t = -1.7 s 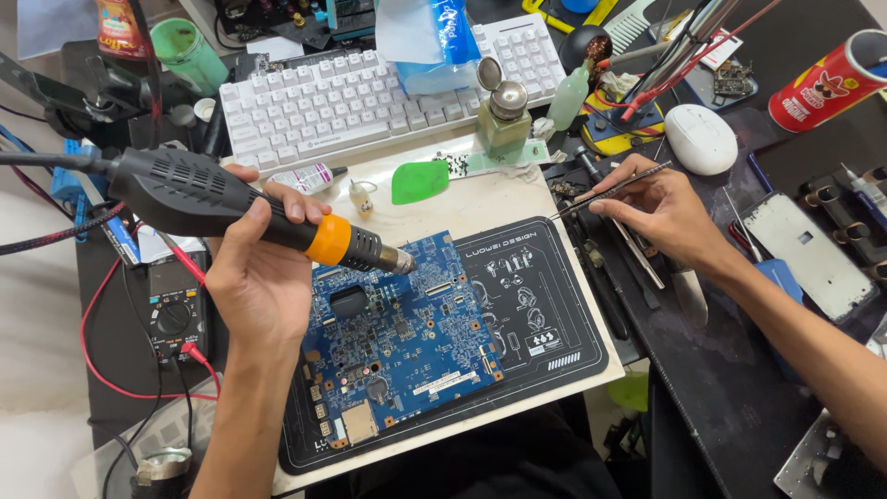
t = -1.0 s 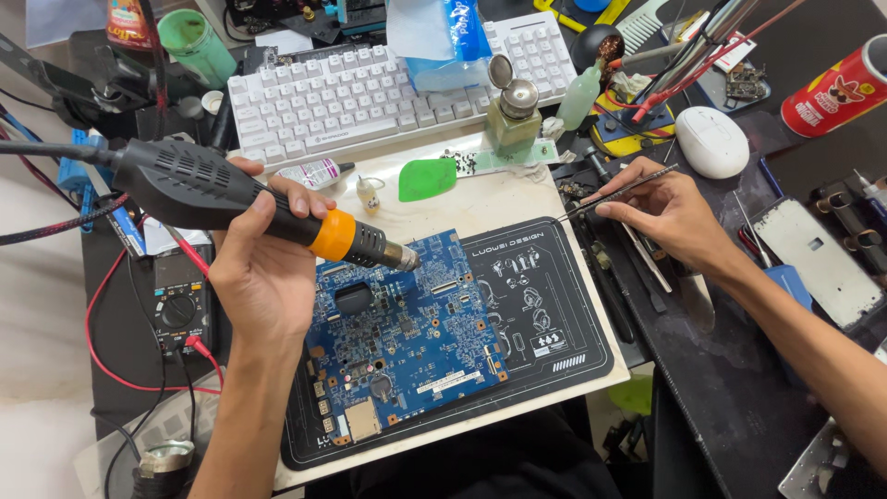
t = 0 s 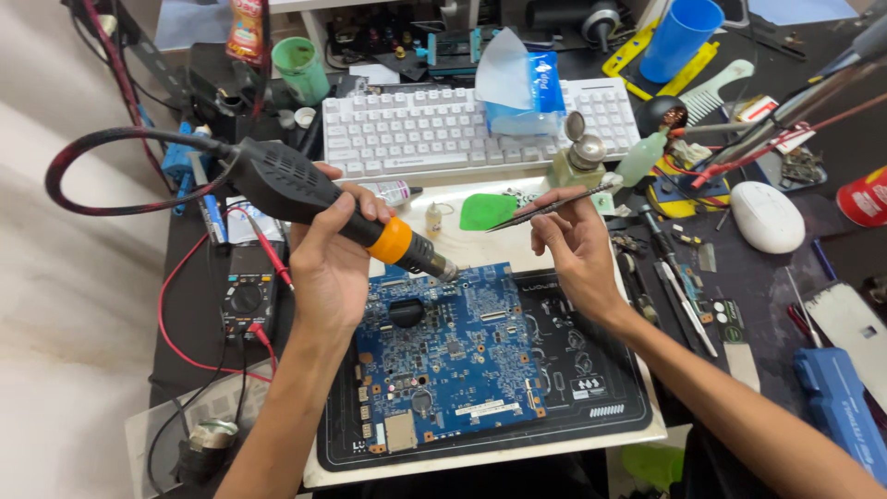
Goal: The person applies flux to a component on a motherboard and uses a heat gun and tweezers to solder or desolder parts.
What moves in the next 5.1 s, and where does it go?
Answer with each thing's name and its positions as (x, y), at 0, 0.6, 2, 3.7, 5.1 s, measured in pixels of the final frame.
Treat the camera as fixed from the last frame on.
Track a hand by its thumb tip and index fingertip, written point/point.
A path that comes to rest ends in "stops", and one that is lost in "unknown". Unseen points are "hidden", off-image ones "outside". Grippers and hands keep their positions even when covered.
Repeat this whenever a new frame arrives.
metal tweezers: (549, 208) (525, 233) stops
right hand: (537, 222)/(541, 207) (516, 247)/(517, 230) (511, 256)/(514, 238) stops

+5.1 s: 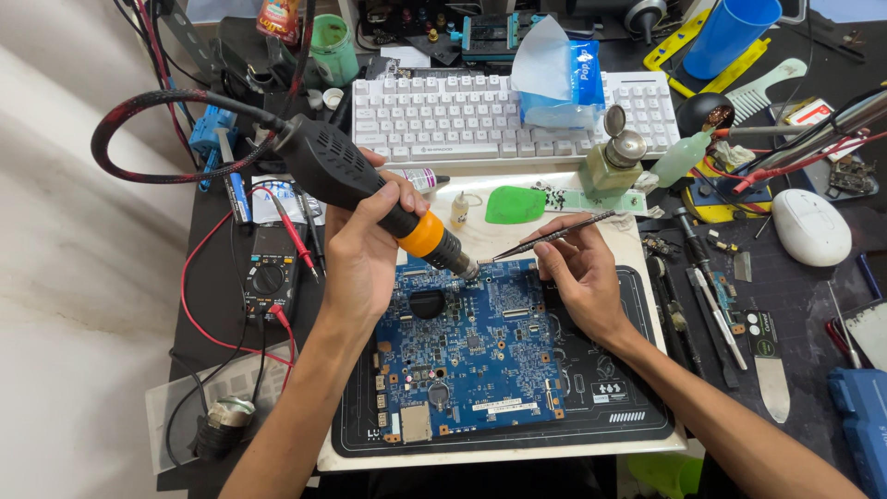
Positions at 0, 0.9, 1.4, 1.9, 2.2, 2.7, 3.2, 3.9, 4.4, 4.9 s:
metal tweezers: (552, 237) (541, 243) (532, 251) stops
right hand: (541, 252)/(545, 234) (531, 260)/(533, 242) (522, 269)/(522, 253) stops

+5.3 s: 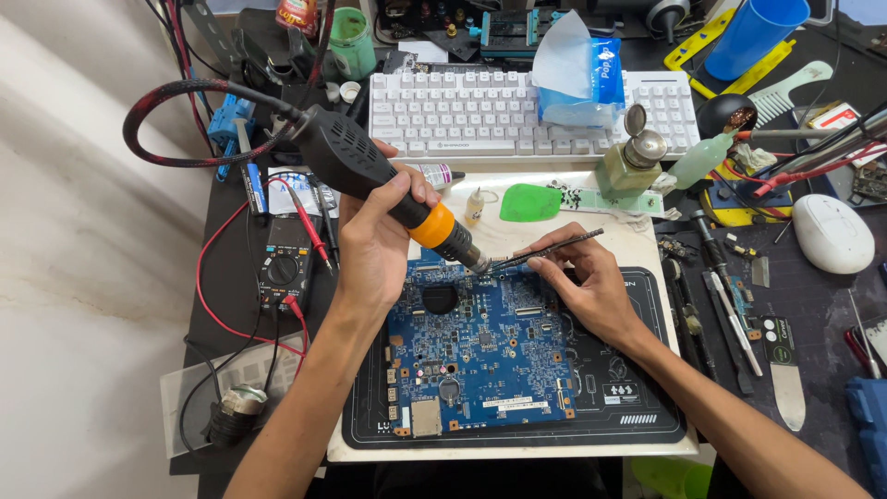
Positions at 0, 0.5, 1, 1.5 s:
black and orange heat gun: (389, 189) (370, 185) (374, 184) (400, 191)
metal tweezers: (545, 249) (551, 247) (616, 219) (723, 251)
left hand: (400, 179)/(392, 151) (379, 174)/(370, 142) (381, 178)/(374, 141) (405, 187)/(404, 148)
right hand: (535, 266)/(533, 250) (538, 263)/(539, 249) (603, 237)/(609, 219) (700, 265)/(709, 248)

